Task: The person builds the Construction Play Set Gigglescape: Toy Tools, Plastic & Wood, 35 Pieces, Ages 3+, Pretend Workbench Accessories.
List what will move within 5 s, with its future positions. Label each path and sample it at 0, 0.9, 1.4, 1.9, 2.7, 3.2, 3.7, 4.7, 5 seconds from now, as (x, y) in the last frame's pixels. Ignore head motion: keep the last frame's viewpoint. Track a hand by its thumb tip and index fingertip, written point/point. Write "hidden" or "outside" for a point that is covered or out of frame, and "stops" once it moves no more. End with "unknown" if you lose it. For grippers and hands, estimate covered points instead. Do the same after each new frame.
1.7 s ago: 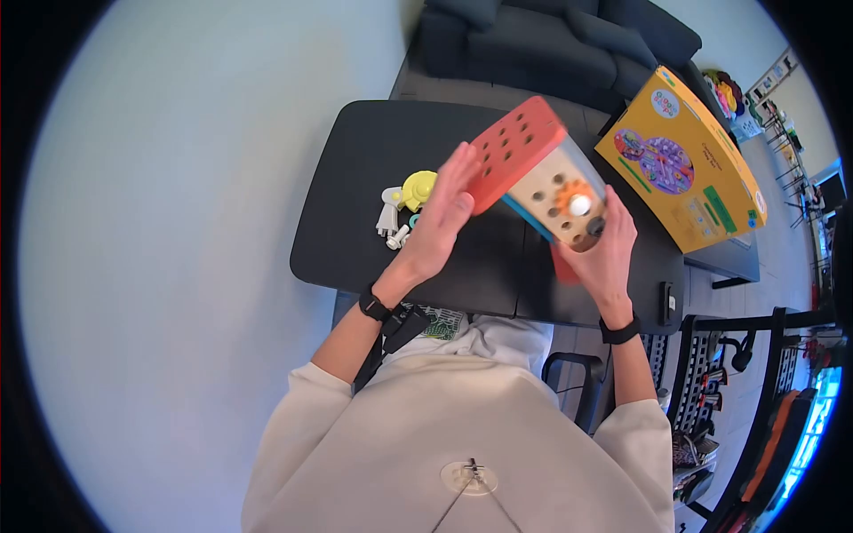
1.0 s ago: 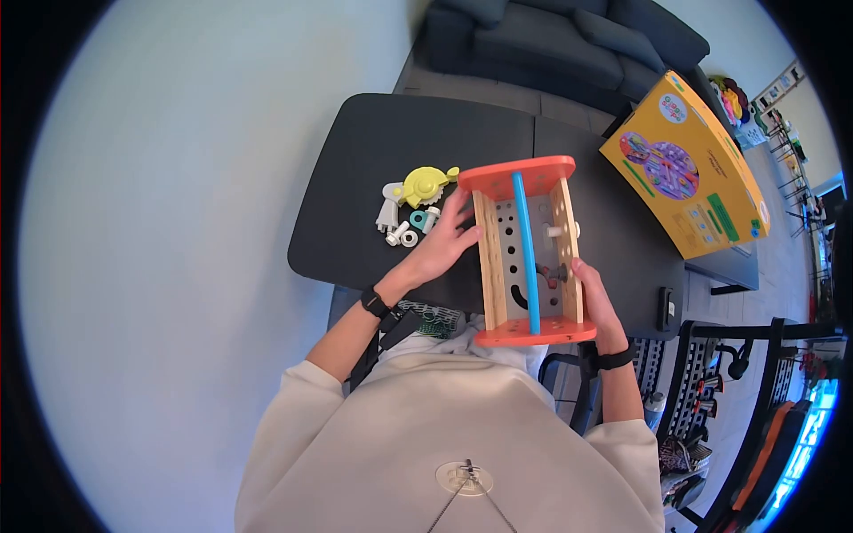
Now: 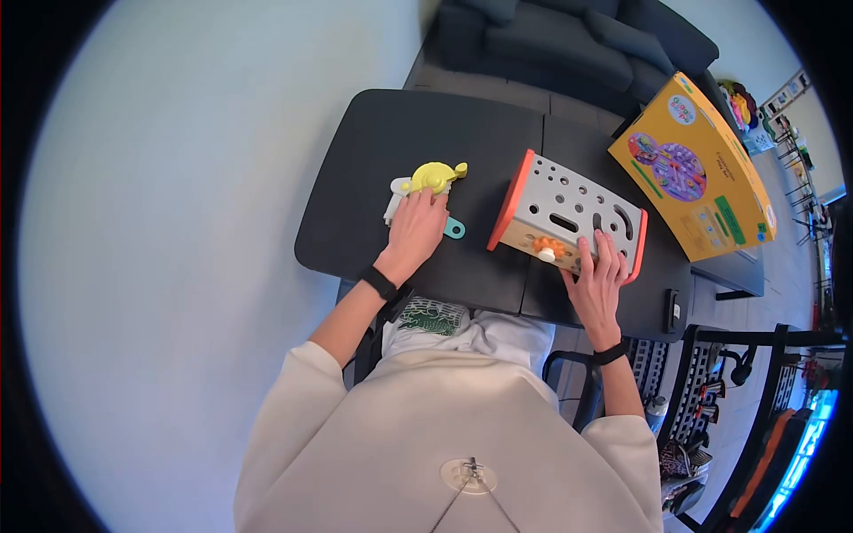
wooden toy workbench with red ends: (570, 217) (554, 226) (552, 224) (553, 222) (548, 240) (544, 248) (546, 237) stops
white toy bolt: (449, 203) (469, 188) (492, 198) (496, 192) (481, 207) (481, 249) stops
white toy nut: (416, 232) (416, 232) (416, 232) (416, 232) (416, 232) (416, 232) (416, 232) (445, 277) (486, 311)
left hand: (443, 213)/(442, 201) (463, 182)/(451, 187) (488, 211)/(486, 201) (478, 233)/(488, 193) (469, 235)/(477, 197) (458, 254)/(467, 238) (440, 249)/(443, 235) (448, 284)/(441, 270) (481, 321)/(485, 304)
right hand: (566, 267)/(582, 237) (575, 267)/(582, 239) (572, 269)/(582, 235) (563, 277)/(575, 240) (580, 248)/(584, 198) (561, 219)/(557, 221) (587, 187)/(580, 186) (535, 291)/(539, 275) (485, 324)/(494, 309)

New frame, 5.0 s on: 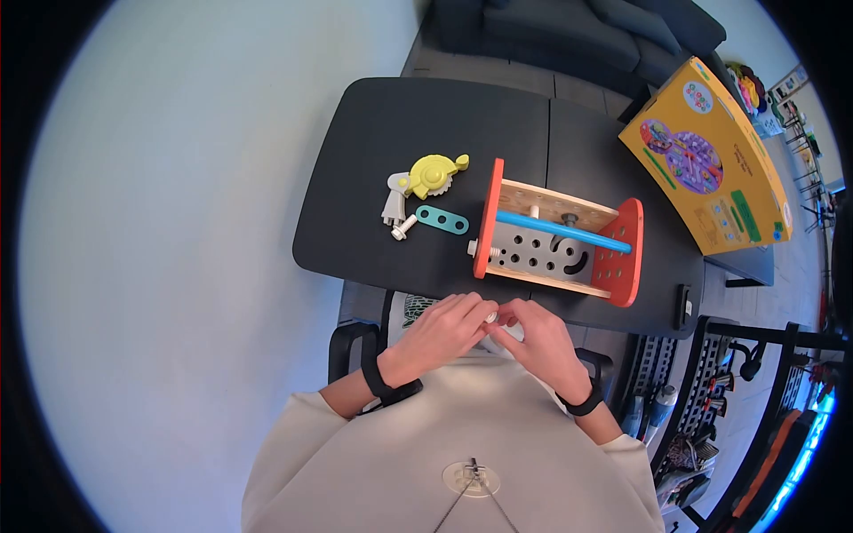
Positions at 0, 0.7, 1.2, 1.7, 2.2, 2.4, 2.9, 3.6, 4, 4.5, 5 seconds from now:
white toy nut: (492, 317) (515, 252) (500, 250) stops
left hand: (486, 329)/(491, 312) (453, 245)/(455, 242) (472, 256)/(470, 246) (483, 275)/(471, 241) stops
right hand: (491, 333)/(500, 316) (517, 261)/(521, 251) (502, 254)/(506, 250) (505, 259)/(507, 249) (506, 255)/(510, 248) (503, 256)/(507, 250) (502, 258)/(505, 249) (501, 259)/(507, 249) (502, 245)/(508, 243) (499, 249)/(504, 248) (504, 236)/(510, 229)

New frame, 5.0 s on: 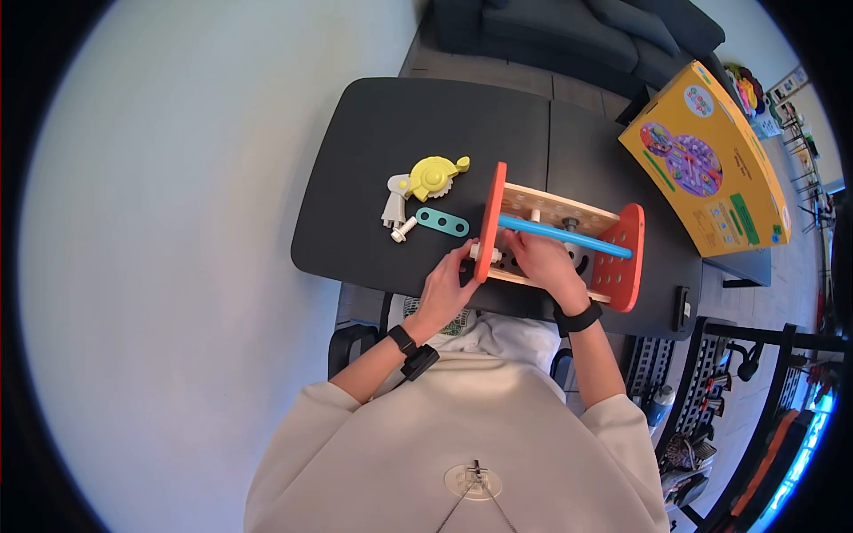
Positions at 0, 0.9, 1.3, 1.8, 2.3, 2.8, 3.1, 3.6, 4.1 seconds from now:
right hand: (505, 239)/(511, 232) (512, 260)/(522, 258) (497, 263)/(502, 253) (492, 252)/(500, 246) (488, 254)/(496, 250) (487, 248)/(483, 245) (483, 257)/(486, 255) (486, 259)/(485, 250) (493, 261)/(496, 256)

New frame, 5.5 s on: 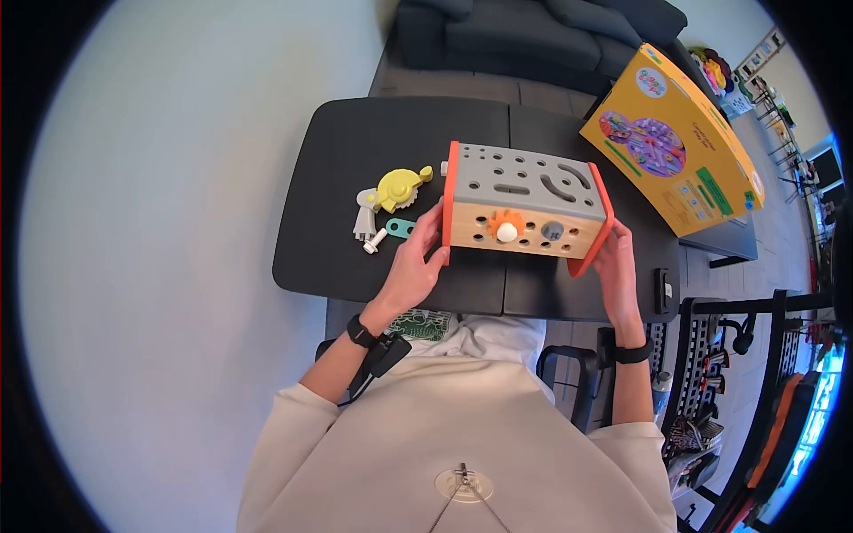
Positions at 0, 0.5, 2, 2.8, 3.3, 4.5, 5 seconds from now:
white toy bolt: (375, 241) hidden (594, 217) (591, 221) (588, 224) (577, 216) (577, 218)
left hand: (446, 251)/(443, 204) (395, 245)/(394, 225) (596, 232)/(602, 194) (570, 224)/(596, 182) (569, 223)/(589, 180) (582, 233)/(595, 183) (579, 233)/(593, 182)
right hand: (626, 235)/(603, 219) (596, 254)/(604, 233) (599, 232)/(601, 213) (612, 229)/(600, 218) (612, 233)/(589, 221) (587, 217)/(597, 209) (590, 225)/(603, 217)

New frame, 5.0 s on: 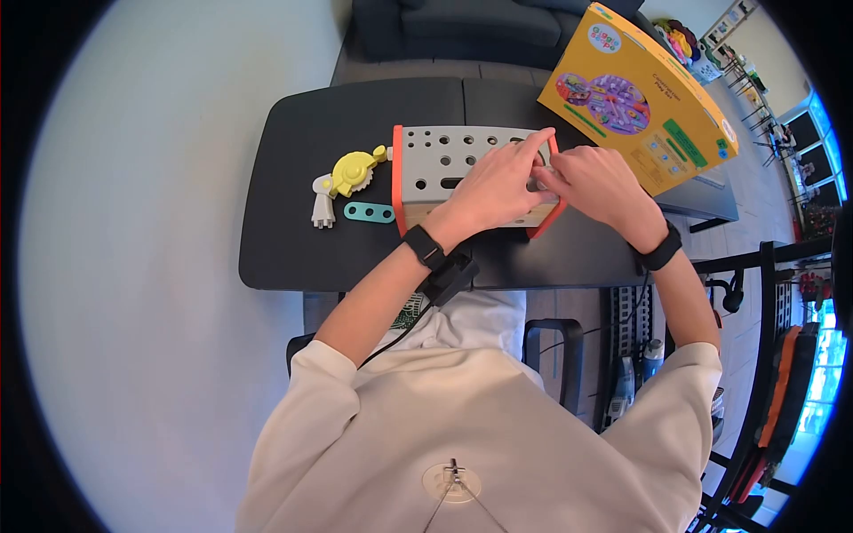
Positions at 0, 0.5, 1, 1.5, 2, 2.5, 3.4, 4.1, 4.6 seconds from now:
left hand: (540, 190)/(548, 135) (548, 194)/(548, 131) (547, 196)/(547, 130) (546, 195)/(548, 125) (535, 190)/(546, 123) (543, 194)/(544, 119) stops
right hand: (551, 181)/(565, 173) (551, 177)/(551, 163) (551, 173)/(547, 161) (555, 173)/(549, 155) (551, 173)/(552, 154) (554, 182)/(556, 168) (545, 179)/(564, 180) (547, 181)/(561, 177) (547, 184)/(558, 173)

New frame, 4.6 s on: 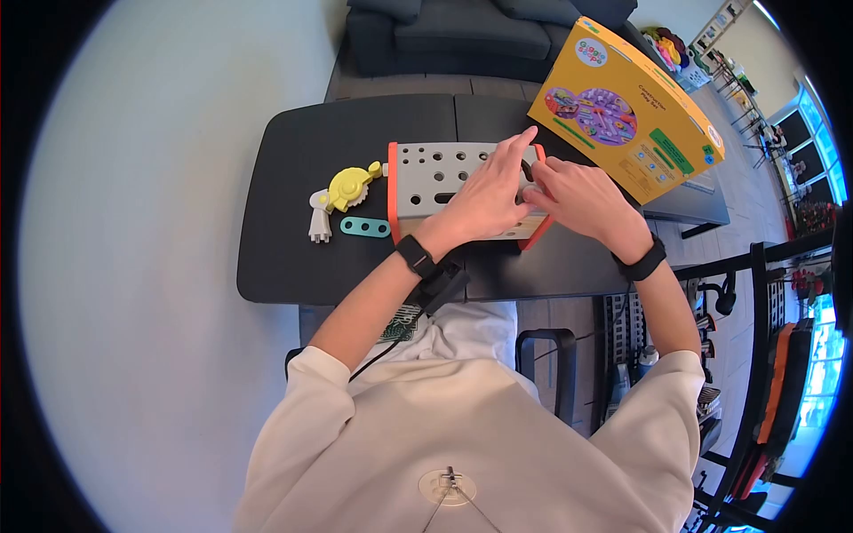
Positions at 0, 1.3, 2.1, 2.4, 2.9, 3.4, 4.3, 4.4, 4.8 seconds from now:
yellow and gray toy circular saw: (343, 192) (343, 192) (343, 192) (344, 187) (339, 170) (414, 142) (415, 152) stops
left hand: (526, 201)/(529, 130) (509, 195)/(522, 128) (497, 178)/(516, 136) (330, 186)/(323, 168) (330, 198)/(315, 177) (410, 142)/(399, 112) (410, 163)/(405, 114) (392, 170)/(376, 118) (351, 253)/(350, 229)

